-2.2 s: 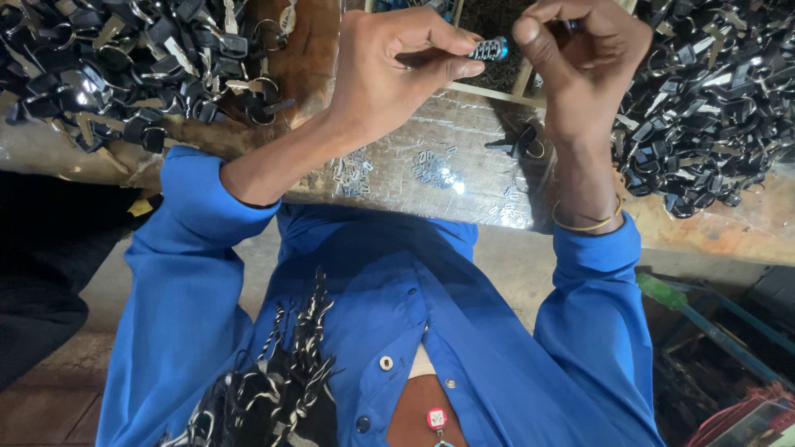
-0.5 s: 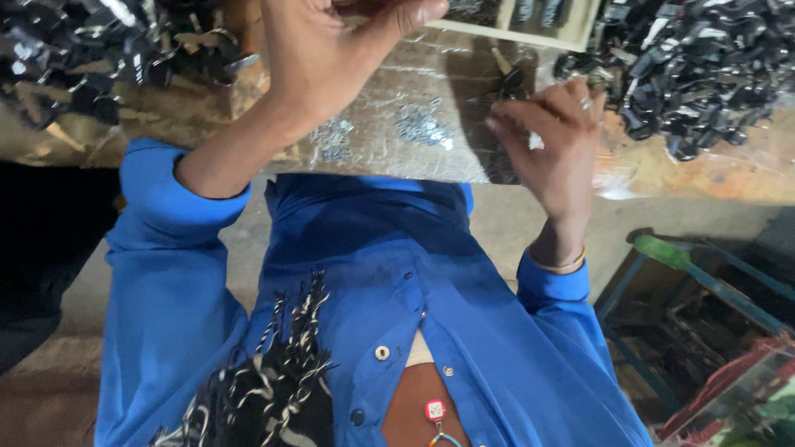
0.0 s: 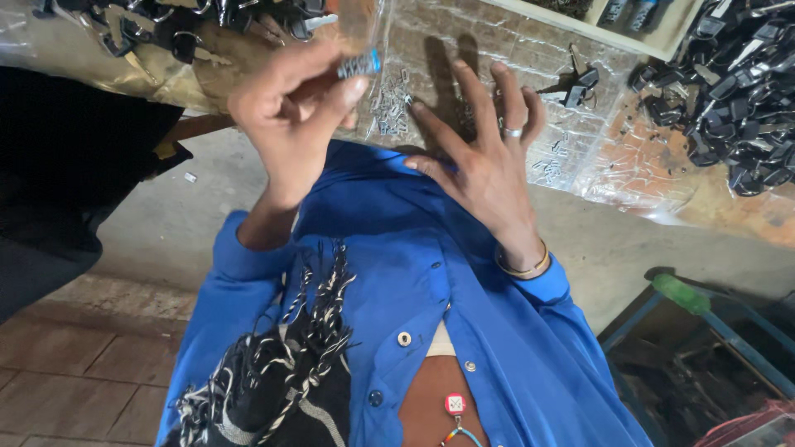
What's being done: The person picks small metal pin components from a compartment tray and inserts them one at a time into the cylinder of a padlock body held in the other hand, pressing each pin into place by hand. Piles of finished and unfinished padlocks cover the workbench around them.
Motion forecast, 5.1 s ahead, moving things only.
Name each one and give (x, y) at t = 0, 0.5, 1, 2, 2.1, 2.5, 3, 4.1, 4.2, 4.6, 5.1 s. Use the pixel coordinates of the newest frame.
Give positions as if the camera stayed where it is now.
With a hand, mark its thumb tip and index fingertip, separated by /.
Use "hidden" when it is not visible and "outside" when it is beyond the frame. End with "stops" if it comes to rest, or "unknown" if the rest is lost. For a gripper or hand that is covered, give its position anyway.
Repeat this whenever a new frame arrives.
metal lock cylinder with blue end: (359, 65) (384, 129) (437, 164) (446, 156) (447, 155) (439, 154) stops
left hand: (356, 84)/(334, 53) (377, 147)/(365, 128) (430, 175)/(424, 158) (432, 168)/(431, 154) (431, 169)/(432, 154) (427, 166)/(425, 151) (426, 165)/(420, 150) stops
right hand: (407, 166)/(422, 114) (407, 167)/(420, 106) (483, 164)/(489, 154) (457, 167)/(482, 144) (456, 167)/(478, 147) (453, 166)/(456, 144) (459, 174)/(465, 170) (441, 163)/(451, 157) (444, 163)/(454, 157) (444, 161)/(456, 155) (446, 174)/(459, 148)

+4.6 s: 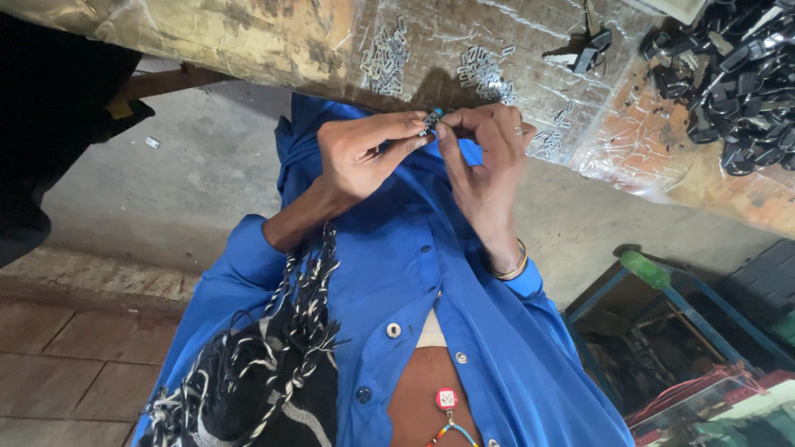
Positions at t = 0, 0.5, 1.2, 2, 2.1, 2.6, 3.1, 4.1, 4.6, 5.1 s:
metal lock cylinder with blue end: (431, 122) (428, 119) (426, 119) (421, 118) (421, 119) (427, 119) (429, 121) (430, 125) (439, 128) (453, 154)
left hand: (420, 136)/(415, 121) (415, 136)/(409, 120) (417, 135)/(410, 119) (410, 131)/(405, 116) (410, 132)/(405, 117) (415, 135)/(408, 119) (419, 137)/(413, 117) (416, 138)/(414, 120) (424, 141)/(421, 124) (436, 165)/(439, 153)
right hand: (438, 131)/(451, 125) (439, 146)/(455, 117) (446, 138)/(454, 130) (446, 137)/(461, 108) (449, 140)/(457, 123) (452, 142)/(461, 129) (442, 141)/(452, 129) (454, 149)/(463, 146) (445, 142)/(462, 131) (468, 169)/(474, 158)

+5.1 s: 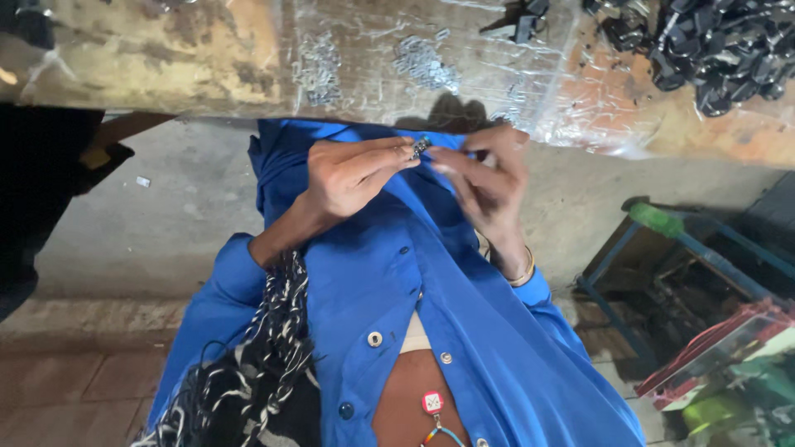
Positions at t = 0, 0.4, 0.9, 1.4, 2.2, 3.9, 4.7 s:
metal lock cylinder with blue end: (419, 148) (404, 127) (417, 132) (403, 127) (415, 119) (399, 140) hidden
left hand: (405, 161)/(404, 149) (396, 145)/(387, 127) (396, 150)/(400, 139) (398, 142)/(387, 126) (398, 135)/(399, 116) (387, 141)/(338, 135) (381, 157)/(365, 135)
right hand: (438, 159)/(441, 147) (459, 145)/(463, 143) (421, 151)/(434, 141) (450, 135)/(470, 113) (419, 135)/(433, 125) (438, 158)/(431, 145) outside

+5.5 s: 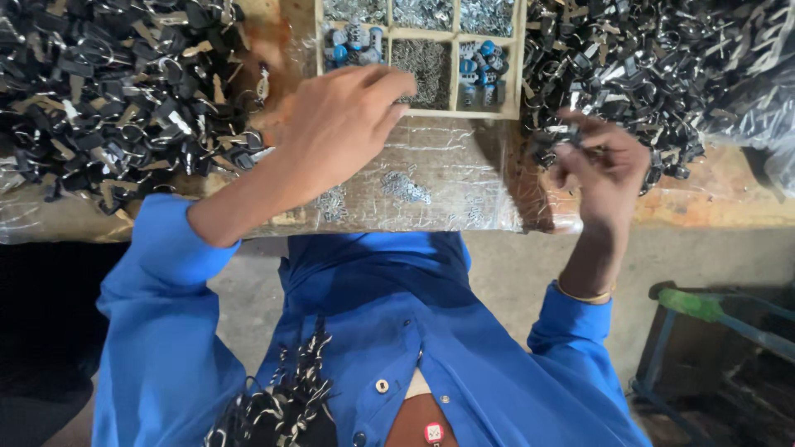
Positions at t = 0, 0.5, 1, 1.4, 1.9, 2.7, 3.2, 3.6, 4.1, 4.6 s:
metal lock cylinder with blue end: hidden hidden hidden hidden (414, 61) (417, 73) (420, 68) (418, 74) stops
black-headed keys on a ring: (559, 140) (513, 147) (468, 153) (471, 145) stops
left hand: (401, 108)/(407, 94) (462, 83)/(466, 83) unknown
right hand: (565, 148)/(574, 146) (486, 171)/(486, 149) (476, 156)/(477, 136) (460, 110)/(462, 96) (448, 72)/(448, 63) (428, 68)/(428, 63) (433, 67)/(438, 58) (428, 76)/(430, 64) (426, 76)/(429, 65) (434, 78)/(434, 70)

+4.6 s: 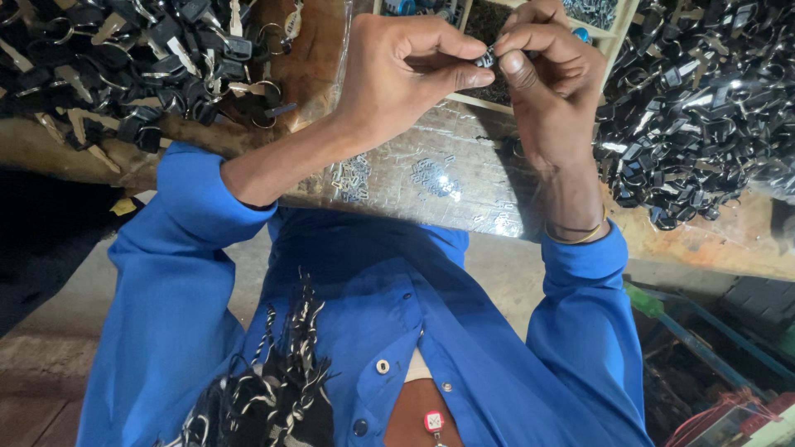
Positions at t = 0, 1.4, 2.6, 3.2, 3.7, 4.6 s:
right hand: (499, 63)/(503, 54) (488, 66)/(494, 50) (508, 56)/(508, 43) (511, 42)/(518, 42) (501, 51)/(501, 44) (515, 62)/(505, 44)

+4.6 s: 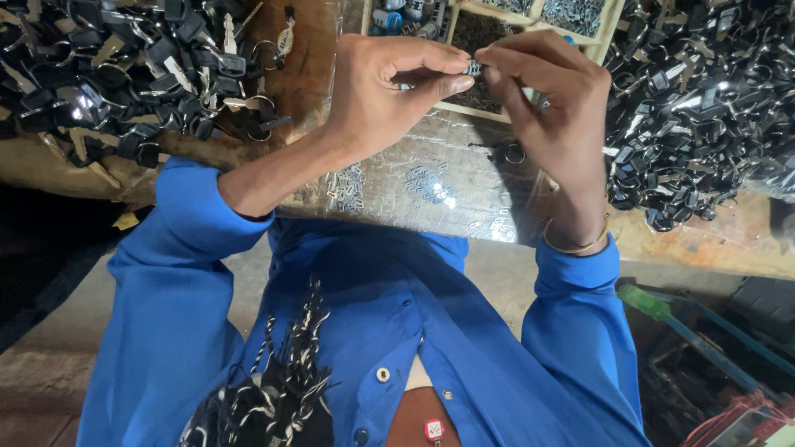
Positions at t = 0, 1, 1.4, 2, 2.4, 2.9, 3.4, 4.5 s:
metal lock cylinder with blue end: (473, 68) (419, 136) (388, 221) (405, 216) (361, 212) (348, 211) (351, 214) (392, 214)
left hand: (464, 76)/(463, 61) (397, 148)/(388, 131) (379, 232)/(377, 213) (391, 230)/(395, 215) (354, 229)/(351, 214) (343, 226)/(336, 210) (347, 228)/(340, 213) (380, 226)/(378, 212)
right hand: (505, 70)/(493, 54) (424, 229)/(443, 210) (424, 236)/(427, 230) (414, 226)/(422, 217) (384, 228)/(384, 210) (372, 235)/(370, 230) (349, 214)/(351, 200) (401, 219)/(405, 211)

